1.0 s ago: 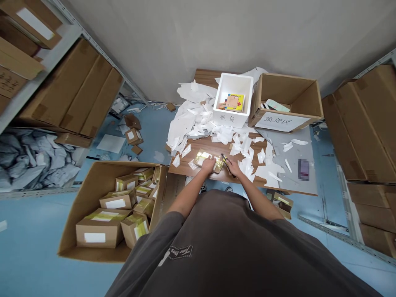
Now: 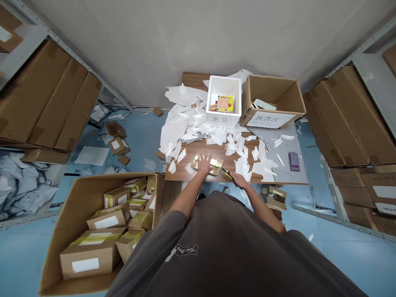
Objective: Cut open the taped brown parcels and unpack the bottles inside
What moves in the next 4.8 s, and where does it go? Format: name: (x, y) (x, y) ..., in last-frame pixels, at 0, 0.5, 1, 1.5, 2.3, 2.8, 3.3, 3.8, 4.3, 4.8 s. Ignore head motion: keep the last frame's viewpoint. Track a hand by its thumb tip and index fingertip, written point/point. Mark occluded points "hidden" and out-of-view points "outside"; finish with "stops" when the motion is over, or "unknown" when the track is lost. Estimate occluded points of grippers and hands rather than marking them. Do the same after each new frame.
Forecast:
yellow and black utility knife: (228, 174) (224, 171) (232, 171) (227, 171) (227, 171) (240, 173) (225, 163) (222, 161) (221, 156) (220, 166)
left hand: (214, 168)/(211, 155) (213, 165)/(211, 156) (213, 164)/(211, 157) (213, 164)/(211, 157) (213, 164)/(211, 157) (212, 163)/(210, 157) (208, 164)/(206, 157) (198, 169)/(203, 163) (208, 173)/(210, 164) (210, 173)/(209, 162)
right hand: (231, 172)/(229, 179) (225, 174)/(226, 170) (230, 173)/(233, 171) (226, 173)/(230, 172) (228, 174)/(231, 173) (238, 172)/(241, 173) (217, 163)/(223, 162) (215, 161)/(220, 161) (214, 160)/(220, 156) (219, 168)/(222, 170)

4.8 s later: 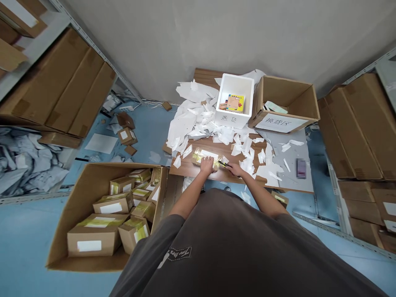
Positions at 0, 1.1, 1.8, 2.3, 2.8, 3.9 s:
yellow and black utility knife: (225, 165) (226, 173) (227, 168) (230, 162) (224, 167) (264, 171)
left hand: (215, 171)/(214, 160) (214, 172)/(213, 160) (213, 162)/(212, 151) (213, 162)/(212, 154) (214, 162)/(211, 153) (204, 164)/(199, 157)
right hand: (224, 167)/(227, 170) (219, 172)/(227, 177) (225, 171)/(226, 168) (230, 167)/(235, 166) (217, 168)/(221, 169) (259, 171)/(259, 171)

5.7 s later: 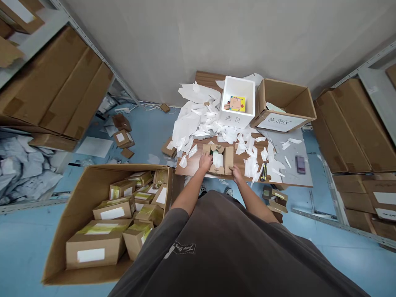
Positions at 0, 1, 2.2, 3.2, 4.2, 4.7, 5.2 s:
small brown parcel with yellow tape: (218, 159) (218, 159) (206, 156) (202, 153) (205, 153) stops
green and pink product box: (217, 159) (217, 159) (204, 152) (223, 152) (240, 160) stops
left hand: (212, 162)/(212, 159) (211, 176)/(211, 173) (199, 172)/(201, 172) (194, 170)/(196, 163) (241, 158)/(242, 154) (241, 156)/(243, 155) (242, 159)/(243, 155)

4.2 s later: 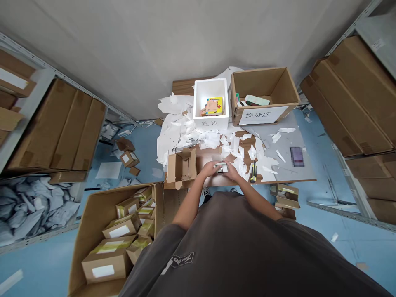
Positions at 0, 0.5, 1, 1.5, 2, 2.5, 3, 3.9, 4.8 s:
pale green bottle with silver cap: hidden hidden hidden (221, 168) (221, 168) (221, 168) (219, 160) (230, 143) (258, 136)
left hand: (220, 166)/(221, 160) (220, 163)/(223, 161) (222, 166)/(224, 161) (217, 170)/(222, 163) (223, 176)/(223, 162) (225, 175)/(223, 161) (224, 178)/(220, 159) (231, 162)/(222, 131) (258, 162)/(243, 130)
right hand: (222, 174)/(222, 160) (223, 171)/(226, 159) (228, 167)/(227, 162) (228, 165)/(230, 167) (226, 169)/(224, 164) (225, 173)/(221, 164) (228, 157)/(228, 146) (229, 154)/(235, 124) (253, 155)/(264, 118)

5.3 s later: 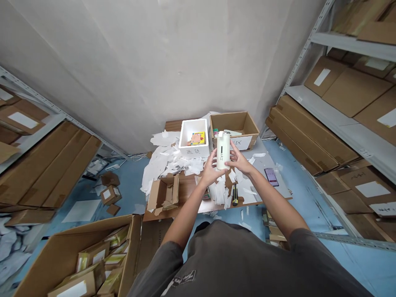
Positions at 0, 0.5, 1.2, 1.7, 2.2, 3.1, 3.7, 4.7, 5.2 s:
pale green bottle with silver cap: (223, 150) (218, 152) (198, 149) (198, 149) (198, 149) (202, 164) (200, 179) (203, 185) (203, 189)
left hand: (228, 170)/(217, 149) (222, 170)/(211, 149) (198, 165)/(193, 147) (199, 169)/(193, 146) (201, 170)/(191, 146) (192, 153)/(191, 146) (196, 175)/(202, 166) (204, 189)/(202, 181) (198, 187)/(198, 185)
right hand: (224, 163)/(229, 139) (213, 161)/(226, 138) (194, 160)/(209, 137) (191, 161)/(207, 138) (191, 163)/(207, 139) (195, 176)/(207, 155) (197, 189)/(205, 170) (209, 191)/(212, 193) (208, 194)/(209, 190)

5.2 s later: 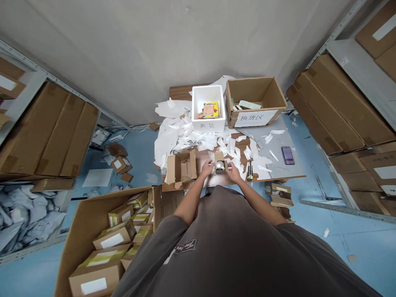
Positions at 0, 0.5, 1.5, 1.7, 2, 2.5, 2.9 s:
green and pink product box: (220, 167) (219, 166) (220, 166) (220, 166) (221, 163) (216, 159) (211, 139)
left hand: (215, 163)/(213, 161) (217, 171)/(218, 163) (219, 172)/(220, 167) (218, 172)/(220, 165) (220, 169)/(215, 158) (220, 165)/(212, 155) (214, 148)/(207, 137)
right hand: (225, 170)/(225, 166) (224, 170)/(224, 164) (225, 173)/(223, 166) (225, 174)/(223, 164) (222, 168)/(225, 158) (217, 164)/(218, 155) (213, 147)/(215, 135)

